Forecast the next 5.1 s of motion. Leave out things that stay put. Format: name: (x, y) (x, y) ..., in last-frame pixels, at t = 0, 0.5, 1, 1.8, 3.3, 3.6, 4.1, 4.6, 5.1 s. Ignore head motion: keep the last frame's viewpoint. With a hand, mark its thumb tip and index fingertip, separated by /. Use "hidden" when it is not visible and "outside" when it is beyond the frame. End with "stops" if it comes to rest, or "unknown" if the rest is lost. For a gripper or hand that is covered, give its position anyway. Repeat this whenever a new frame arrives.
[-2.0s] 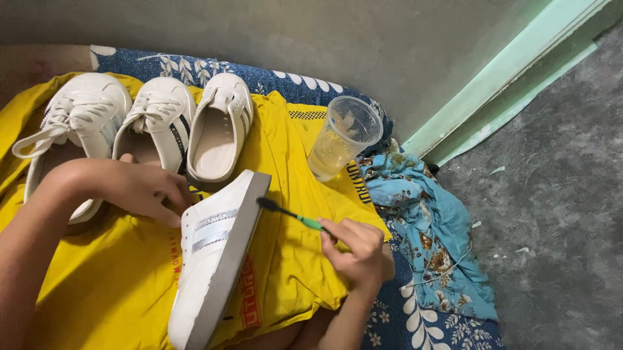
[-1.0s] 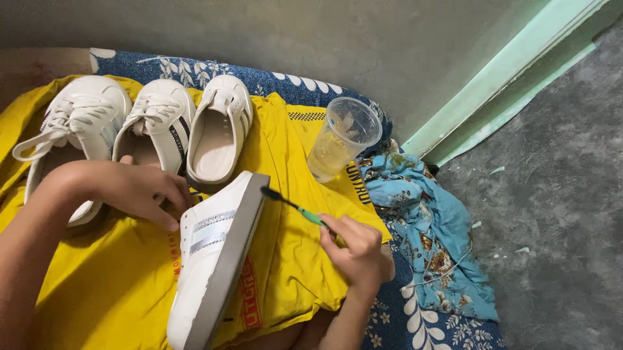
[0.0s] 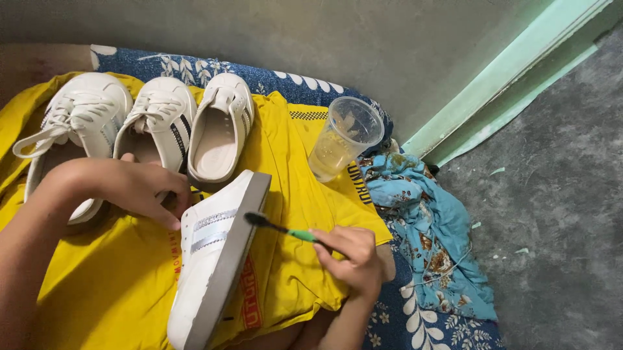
green and black toothbrush: (297, 233) (298, 234) (306, 213) (277, 223) (303, 204) (314, 197) (325, 190) (329, 189) (302, 206)
left hand: (176, 228)/(177, 219) (178, 228)/(181, 218) (178, 229)/(181, 216) (179, 229)/(182, 213) (177, 230)/(187, 209) (177, 231)/(190, 208) stops
right hand: (314, 241)/(309, 231) (318, 239)/(308, 231) (321, 227)/(315, 217) (297, 235)/(291, 224) (314, 222)/(315, 211) (324, 216)/(330, 193) (335, 214)/(337, 198) (332, 212)/(335, 198) (313, 221)/(311, 209)

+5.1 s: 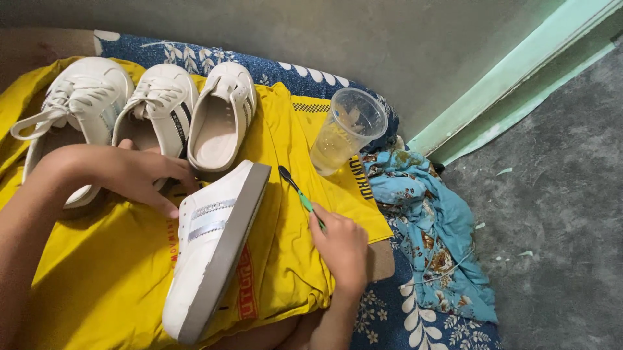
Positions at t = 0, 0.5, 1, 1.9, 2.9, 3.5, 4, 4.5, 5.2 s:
green and black toothbrush: (304, 199) (312, 190) (320, 179) (303, 191) (303, 197) (309, 189) (325, 185) (485, 59) (416, 117)
right hand: (314, 215)/(313, 202) (324, 214)/(343, 186) (330, 209)/(331, 194) (317, 211)/(319, 203) (314, 213)/(325, 205) (325, 208)/(336, 199) (363, 210)/(363, 199) (510, 89)/outside (435, 127)/(473, 109)

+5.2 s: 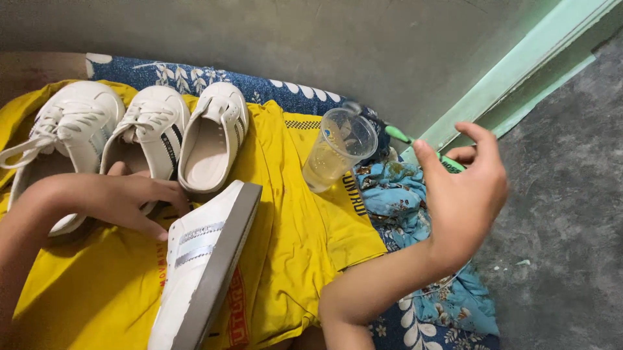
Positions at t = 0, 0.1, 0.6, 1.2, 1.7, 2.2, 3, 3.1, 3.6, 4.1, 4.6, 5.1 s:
green and black toothbrush: (401, 137) (390, 141) (374, 148) (378, 131) (380, 126) (360, 136) (336, 151) (335, 151) (335, 150) (341, 151) stops
right hand: (421, 146)/(456, 129) (413, 150)/(444, 130) (395, 144)/(426, 125) (400, 103)/(407, 102) (410, 91)/(409, 94) (374, 105)/(375, 116) (337, 130)/(345, 137) (335, 129)/(346, 135) (336, 126)/(345, 137) (345, 127)/(355, 139) (347, 127)/(356, 138) (347, 126)/(364, 148)

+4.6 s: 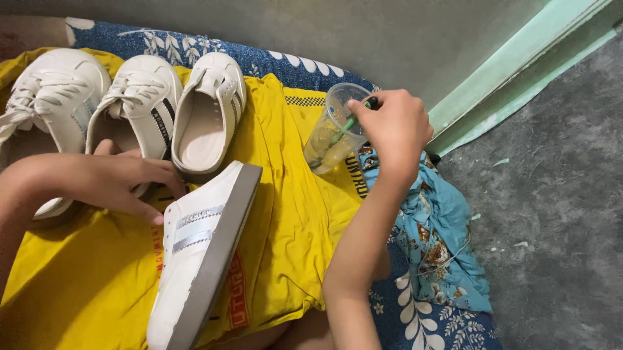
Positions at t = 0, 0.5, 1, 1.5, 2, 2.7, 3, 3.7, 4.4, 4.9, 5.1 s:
green and black toothbrush: (346, 128) (346, 128) (350, 127) (349, 123) (348, 121) (383, 129) (391, 138) (374, 146) (368, 130) (396, 125) (391, 147)
right hand: (351, 102)/(360, 115) (351, 101)/(369, 125) (355, 100)/(369, 121) (355, 99)/(374, 118) (358, 98)/(369, 100) (413, 115)/(427, 106) (425, 133)/(444, 118) (396, 167)/(417, 130) (376, 145)/(388, 121) (406, 140)/(409, 130) (398, 163)/(417, 136)

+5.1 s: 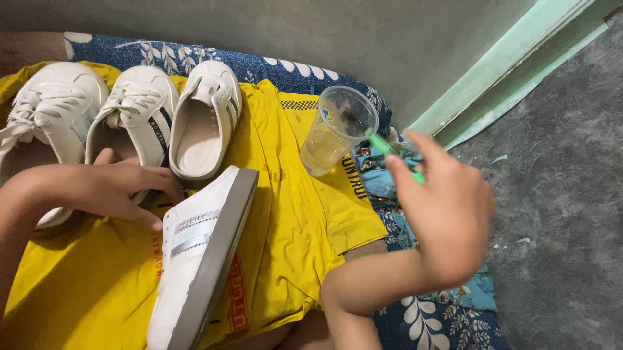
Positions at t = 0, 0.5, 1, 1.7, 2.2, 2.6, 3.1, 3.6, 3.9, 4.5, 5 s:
green and black toothbrush: (383, 145) (411, 122) (371, 150) (375, 146) (413, 112) (402, 120) (371, 144) (384, 124) (386, 121) (386, 123) (366, 138)
right hand: (390, 160)/(408, 133) (420, 156)/(447, 127) (382, 166)/(386, 147) (389, 166)/(388, 144) (393, 172)/(392, 151) (413, 159)/(415, 134) (388, 166)/(390, 138) (396, 153)/(400, 131) (400, 148)/(405, 124) (399, 147)/(407, 123) (383, 156)/(386, 130)

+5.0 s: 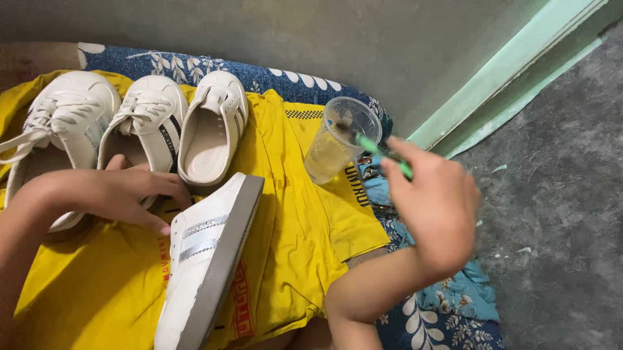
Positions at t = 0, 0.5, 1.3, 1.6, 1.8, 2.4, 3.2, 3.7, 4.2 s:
green and black toothbrush: (371, 147) (421, 116) (282, 253) (286, 245) (288, 220) (298, 214) (290, 244) (318, 228) (366, 210)
white laceless shoe with shiny silver stripes: (205, 260) (205, 259) (201, 266) (200, 263) (200, 263) (200, 258) (205, 277) (204, 275) (241, 263)
left hand: (169, 233)/(187, 218) (169, 232)/(187, 218) (175, 226)/(173, 194) (171, 190)/(169, 180) (163, 191)/(172, 185) (164, 219)/(183, 223) (178, 220)/(196, 223) (177, 217)/(180, 209) (171, 227)/(157, 244)
right hand: (387, 163)/(390, 139) (433, 151)/(439, 131) (312, 264)/(303, 247) (309, 253)/(300, 238) (307, 237)/(301, 220) (317, 234)/(313, 218) (312, 266)/(306, 247) (336, 250)/(335, 232) (377, 236)/(380, 222)

